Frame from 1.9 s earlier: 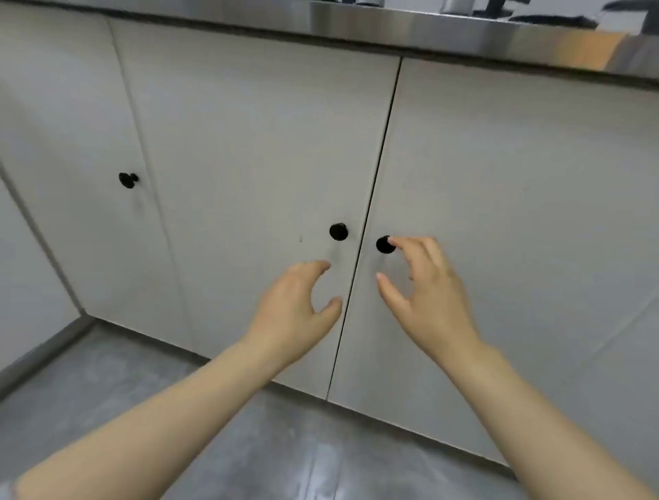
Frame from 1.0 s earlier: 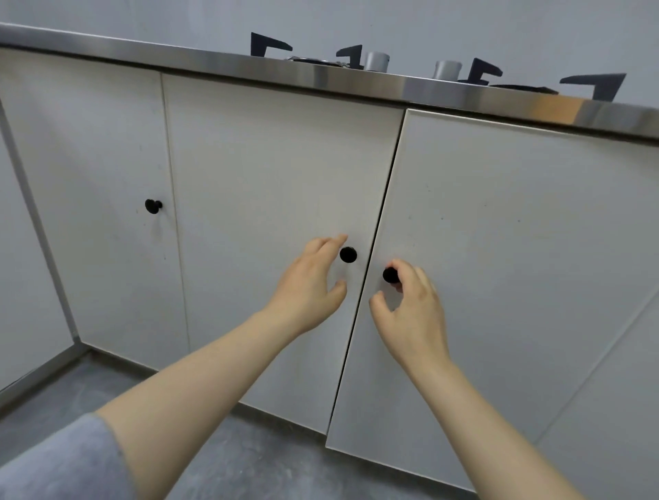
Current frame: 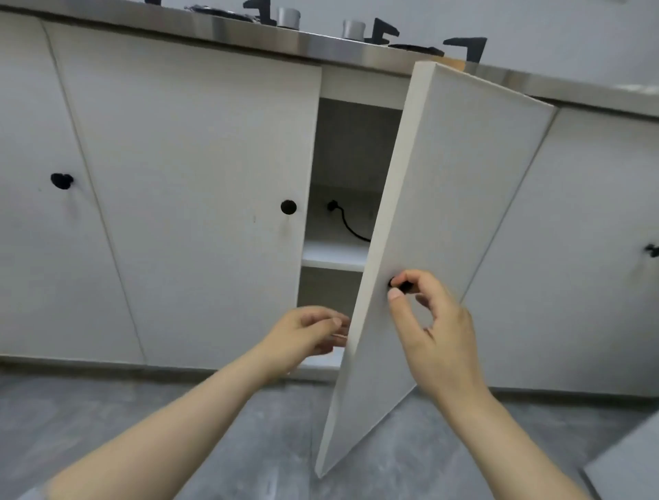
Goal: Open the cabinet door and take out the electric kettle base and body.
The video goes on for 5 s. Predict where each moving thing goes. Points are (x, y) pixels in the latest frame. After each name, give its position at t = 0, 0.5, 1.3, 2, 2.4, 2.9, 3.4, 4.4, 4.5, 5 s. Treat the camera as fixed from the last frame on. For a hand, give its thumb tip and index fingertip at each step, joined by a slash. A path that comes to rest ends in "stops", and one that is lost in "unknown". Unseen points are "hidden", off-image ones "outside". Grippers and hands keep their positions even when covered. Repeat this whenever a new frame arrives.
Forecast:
white cabinet door with black knob: (438, 237) (554, 296) (485, 272) stops
white cabinet door with black knob: (196, 206) (196, 206) (196, 206) (196, 206) (195, 216) (190, 225) (137, 235) outside stops
left hand: (341, 322)/(353, 328) (480, 406)/(489, 420) (488, 416)/(494, 394) (298, 260)/(288, 234) (301, 218)/(296, 209) (284, 253)/(247, 250) (132, 297)/(81, 302) outside (56, 379)/(24, 330) (250, 300)/(236, 267)
right hand: (394, 291)/(388, 288) (526, 364)/(561, 361) (567, 444)/(597, 415) (360, 269)/(367, 243) (370, 256)/(375, 233) (334, 277)/(340, 252) (243, 302)/(249, 269) (144, 330)/(140, 303) (181, 321)/(175, 292) (316, 282)/(314, 260)

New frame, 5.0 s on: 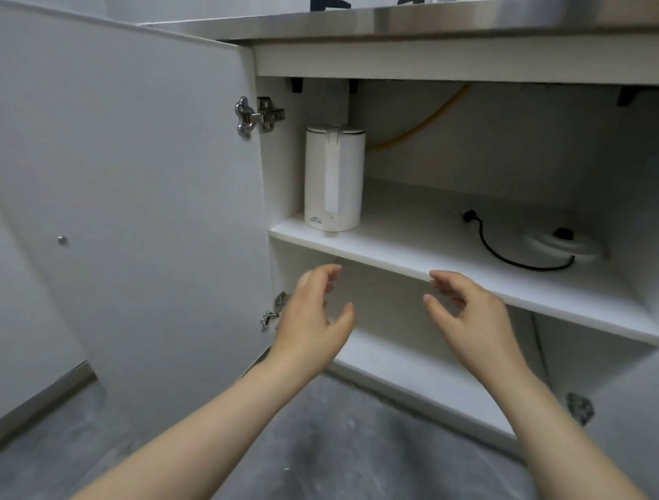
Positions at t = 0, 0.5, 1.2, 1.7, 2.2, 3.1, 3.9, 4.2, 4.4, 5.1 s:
round white kettle base: (563, 241) (563, 241) (563, 241) (546, 273) (536, 275) (450, 277) (428, 242) stops
white electric kettle: (334, 178) (334, 178) (334, 178) (334, 178) (334, 178) (334, 178) (334, 177) (334, 181) (341, 190) (333, 218)
black power plug with cord: (470, 216) (470, 216) (470, 216) (451, 226) (450, 235) (348, 281) (343, 362) (372, 405) (415, 408) (371, 412)
left hand: (348, 302)/(340, 264) (426, 281)/(416, 253) (408, 291)/(403, 267) (452, 296)/(453, 259) (472, 305)/(460, 302) (340, 265)/(341, 267) (353, 196)/(332, 188) (350, 196)/(342, 197) (358, 207)/(351, 207) (361, 228)/(351, 251)
right hand: (426, 298)/(428, 273) (538, 281)/(538, 267) (522, 278)/(524, 263) (543, 289)/(534, 275) (557, 294)/(533, 309) (461, 285)/(454, 289) (443, 242)/(434, 255) (444, 244)/(435, 258) (444, 244)/(436, 259) (446, 245)/(439, 262)

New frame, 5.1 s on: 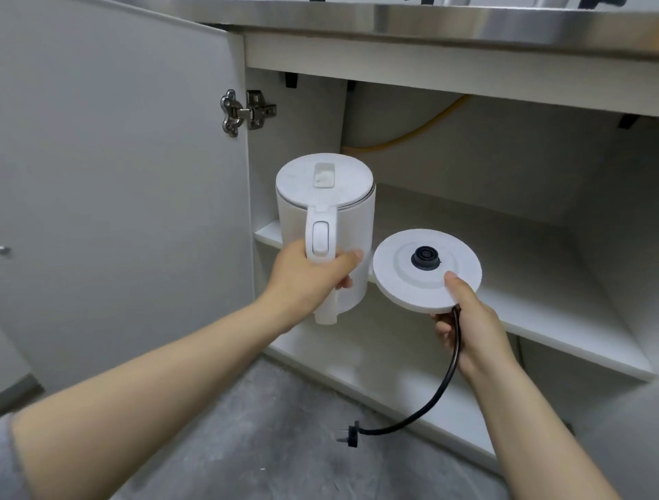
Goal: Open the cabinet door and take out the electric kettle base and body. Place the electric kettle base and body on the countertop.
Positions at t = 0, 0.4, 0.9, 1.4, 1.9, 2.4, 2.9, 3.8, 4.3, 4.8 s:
round white kettle base: (426, 268) (413, 271) (414, 230) outside hidden hidden hidden outside outside outside
white electric kettle: (325, 232) (315, 295) (268, 261) hidden hidden hidden hidden hidden outside outside
black power plug with cord: (353, 435) (366, 434) (346, 340) hidden hidden hidden hidden hidden hidden outside
left hand: (356, 250)/(343, 277) (328, 293)/(313, 321) (292, 240)/(257, 253) unknown
right hand: (444, 271)/(436, 289) (432, 271)/(422, 286) (435, 230)/(428, 251) outside unknown

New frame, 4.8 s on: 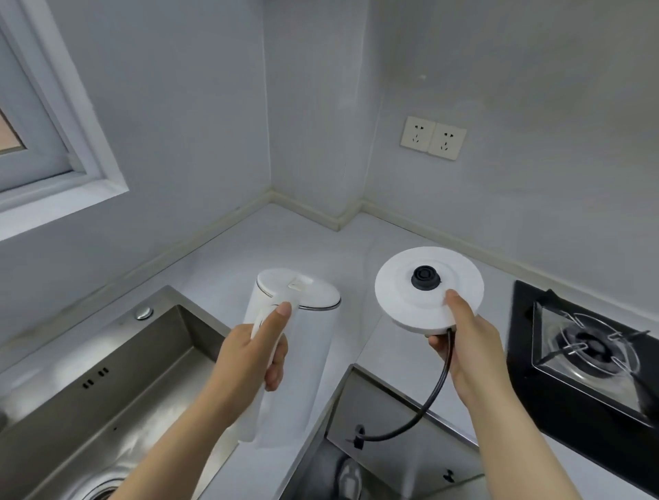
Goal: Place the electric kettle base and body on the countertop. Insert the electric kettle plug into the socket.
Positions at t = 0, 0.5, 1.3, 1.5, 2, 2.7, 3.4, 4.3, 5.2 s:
round white kettle base: (428, 287) (436, 206) (436, 279) (426, 281) (421, 286) (435, 277) stops
white electric kettle: (290, 350) (323, 268) (358, 234) (364, 226) (362, 220) (357, 222) stops
black power plug with cord: (358, 438) (389, 257) (381, 251) (369, 254) (370, 252) (363, 264) (357, 275) (419, 218) (464, 169)
left hand: (292, 309)/(273, 364) (334, 225)/(329, 263) (373, 207)/(367, 234) (379, 204)/(372, 227) (375, 212)/(379, 230) (366, 256)/(360, 251) (372, 293)/(365, 304) (408, 250)/(412, 250) (435, 196)/(437, 196)
right hand: (449, 289)/(436, 301) (456, 198)/(448, 204) (445, 263)/(443, 272) (435, 266)/(435, 274) (431, 274)/(433, 280) (436, 274)/(440, 273) (440, 279)/(441, 277) (458, 259)/(457, 257) (455, 187)/(455, 176)

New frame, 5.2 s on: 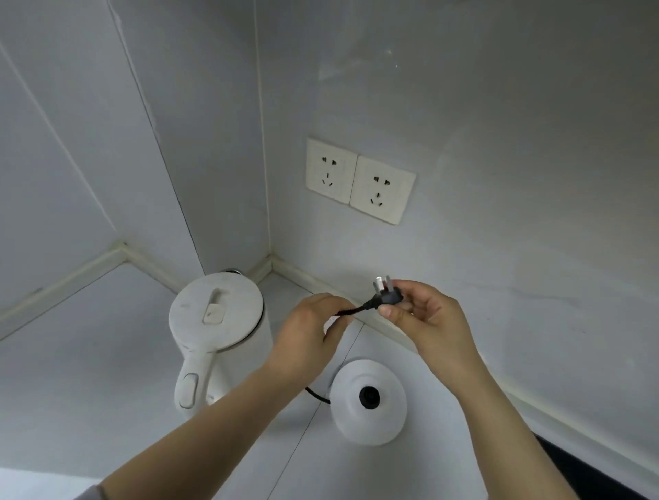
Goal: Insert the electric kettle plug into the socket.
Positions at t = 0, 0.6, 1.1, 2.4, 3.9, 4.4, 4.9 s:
black power plug with cord: (388, 295) (378, 219) (368, 203) (363, 207) (368, 199) stops
left hand: (349, 313)/(355, 307) (349, 258)/(355, 269) (349, 247)/(363, 258) (356, 251)/(368, 263) (359, 242)/(370, 256) (362, 254)/(370, 266) (362, 253)/(368, 270)
right hand: (381, 309)/(381, 286) (371, 223)/(380, 220) (362, 205)/(374, 206) (373, 214)/(375, 216) (374, 203)/(382, 211) (370, 200)/(387, 163) (373, 199)/(387, 166)

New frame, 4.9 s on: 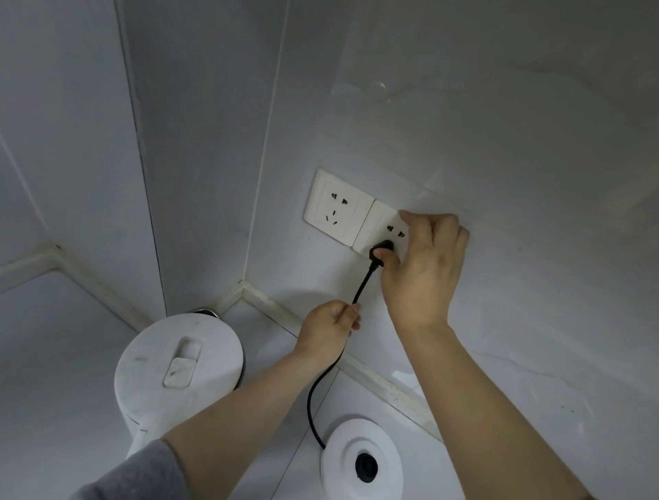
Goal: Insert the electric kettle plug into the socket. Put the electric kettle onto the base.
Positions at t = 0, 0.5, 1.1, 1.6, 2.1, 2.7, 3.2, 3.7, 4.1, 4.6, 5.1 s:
white electric kettle: (179, 377) (179, 377) (179, 377) (179, 377) (179, 377) (179, 377) (179, 377) (193, 433) (256, 485) (394, 472) (398, 452)
left hand: (357, 300)/(362, 320) (355, 301)/(361, 322) (339, 340)/(349, 349) (330, 357)/(331, 352) (311, 428)/(316, 416) outside outside outside outside outside outside
right hand: (383, 248)/(404, 217) (373, 257)/(405, 217) (382, 260)/(407, 215) (382, 265)/(405, 217) (413, 396)/(434, 354) outside outside/(152, 494) outside outside outside outside

